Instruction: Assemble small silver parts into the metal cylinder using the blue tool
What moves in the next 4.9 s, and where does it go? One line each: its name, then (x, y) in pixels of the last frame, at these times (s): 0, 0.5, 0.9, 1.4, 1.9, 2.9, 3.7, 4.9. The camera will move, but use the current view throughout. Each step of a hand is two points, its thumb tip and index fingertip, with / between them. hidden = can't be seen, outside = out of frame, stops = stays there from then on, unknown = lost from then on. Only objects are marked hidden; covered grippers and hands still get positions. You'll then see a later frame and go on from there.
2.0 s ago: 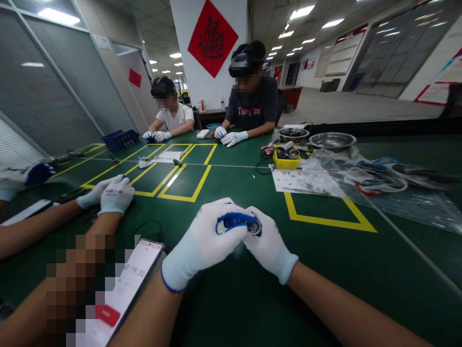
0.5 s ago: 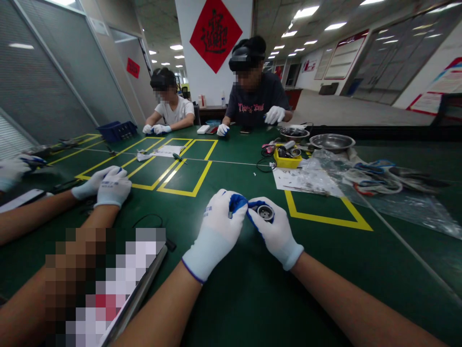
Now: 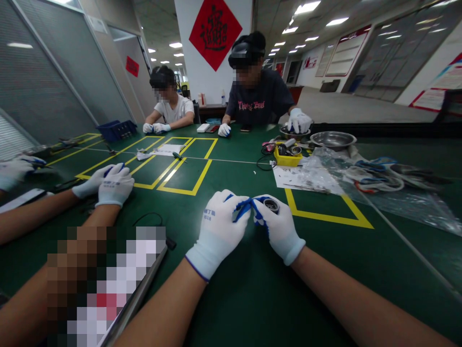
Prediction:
metal cylinder: (271, 205) (269, 205) (269, 206) (263, 210) (257, 227) (256, 227) (256, 227) (258, 224)
left hand: (244, 208)/(248, 202) (245, 210)/(250, 199) (243, 210)/(249, 202) (245, 208)/(248, 203) (253, 230)/(256, 232) (250, 232)/(253, 237) (251, 228)/(252, 232) (250, 223)/(250, 225)
right hand: (248, 200)/(251, 205) (248, 204)/(256, 210) (249, 203)/(254, 210) (249, 215)/(250, 216) (235, 230)/(242, 232) (234, 230)/(237, 232) (235, 230)/(240, 232) (238, 226)/(245, 230)

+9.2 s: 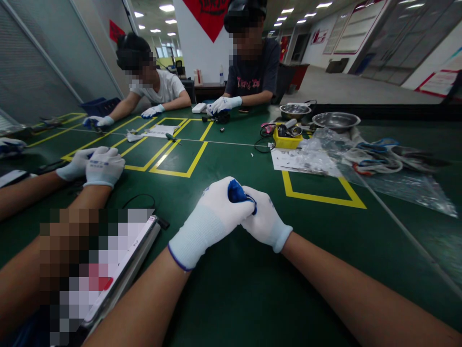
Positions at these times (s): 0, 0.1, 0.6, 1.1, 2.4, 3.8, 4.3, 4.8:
metal cylinder: (252, 206) (251, 206) (251, 206) (249, 203) (249, 197) (264, 188) (264, 188) (250, 200)
left hand: (248, 206)/(241, 203) (248, 205)/(242, 202) (249, 206)/(240, 203) (246, 195)/(241, 194) (244, 201)/(243, 204) (239, 190)/(244, 182) (237, 190)/(242, 185) (244, 198)/(240, 198)
right hand: (229, 208)/(236, 210) (229, 209)/(235, 209) (229, 210)/(234, 210) (233, 205)/(238, 209) (236, 199)/(237, 200) (242, 181)/(245, 188) (242, 183)/(244, 190) (228, 200)/(237, 207)

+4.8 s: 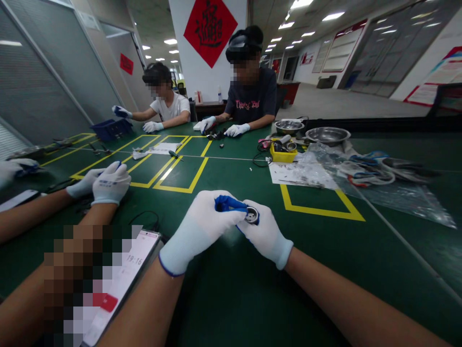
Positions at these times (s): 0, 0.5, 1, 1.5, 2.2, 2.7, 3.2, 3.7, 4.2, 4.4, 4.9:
left hand: (245, 213)/(242, 213) (250, 221)/(243, 223) (246, 220)/(245, 225) (245, 220)/(240, 219) (213, 206)/(211, 196) (216, 206)/(212, 204) (226, 192)/(227, 190) (243, 204)/(242, 193) (243, 205)/(244, 200) (250, 214)/(252, 214) (248, 218)/(248, 221)
right hand: (230, 216)/(239, 223) (230, 223)/(237, 227) (232, 224)/(238, 229) (229, 223)/(235, 227) (233, 215)/(236, 220) (236, 211)/(234, 205) (236, 207)/(242, 212) (237, 210)/(240, 211) (237, 209)/(240, 212) (237, 214)/(241, 218) (234, 218)/(238, 222)

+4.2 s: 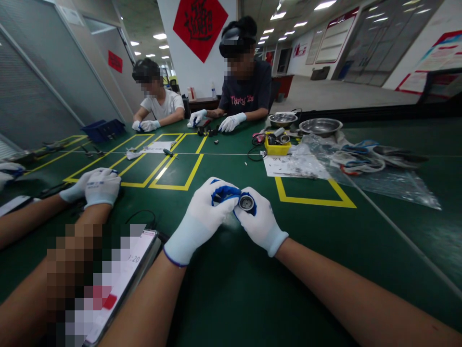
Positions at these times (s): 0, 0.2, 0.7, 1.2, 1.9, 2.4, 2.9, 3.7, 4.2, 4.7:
metal cylinder: (246, 202) (248, 208) (244, 212) (239, 211) (243, 209) (244, 210) (244, 207) (246, 207) (245, 208) (245, 211)
left hand: (236, 200)/(238, 195) (244, 208)/(245, 208) (242, 212)/(243, 216) (236, 214)/(230, 205) (207, 191)/(211, 187) (207, 204)/(207, 206) (221, 193)/(221, 191) (234, 203)/(233, 194) (240, 206)/(237, 198) (244, 211)/(241, 217)
right hand: (231, 204)/(235, 207) (231, 210)/(236, 213) (228, 214)/(233, 217) (227, 215)/(231, 216) (230, 210)/(235, 211) (229, 210)/(232, 212) (229, 208)/(237, 212) (230, 208)/(235, 211) (229, 208)/(235, 213) (230, 212)/(235, 216)

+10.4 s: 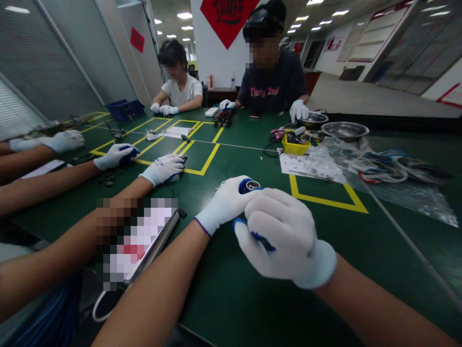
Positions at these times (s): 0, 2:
right hand: (240, 227)/(251, 245) (245, 200)/(242, 194)

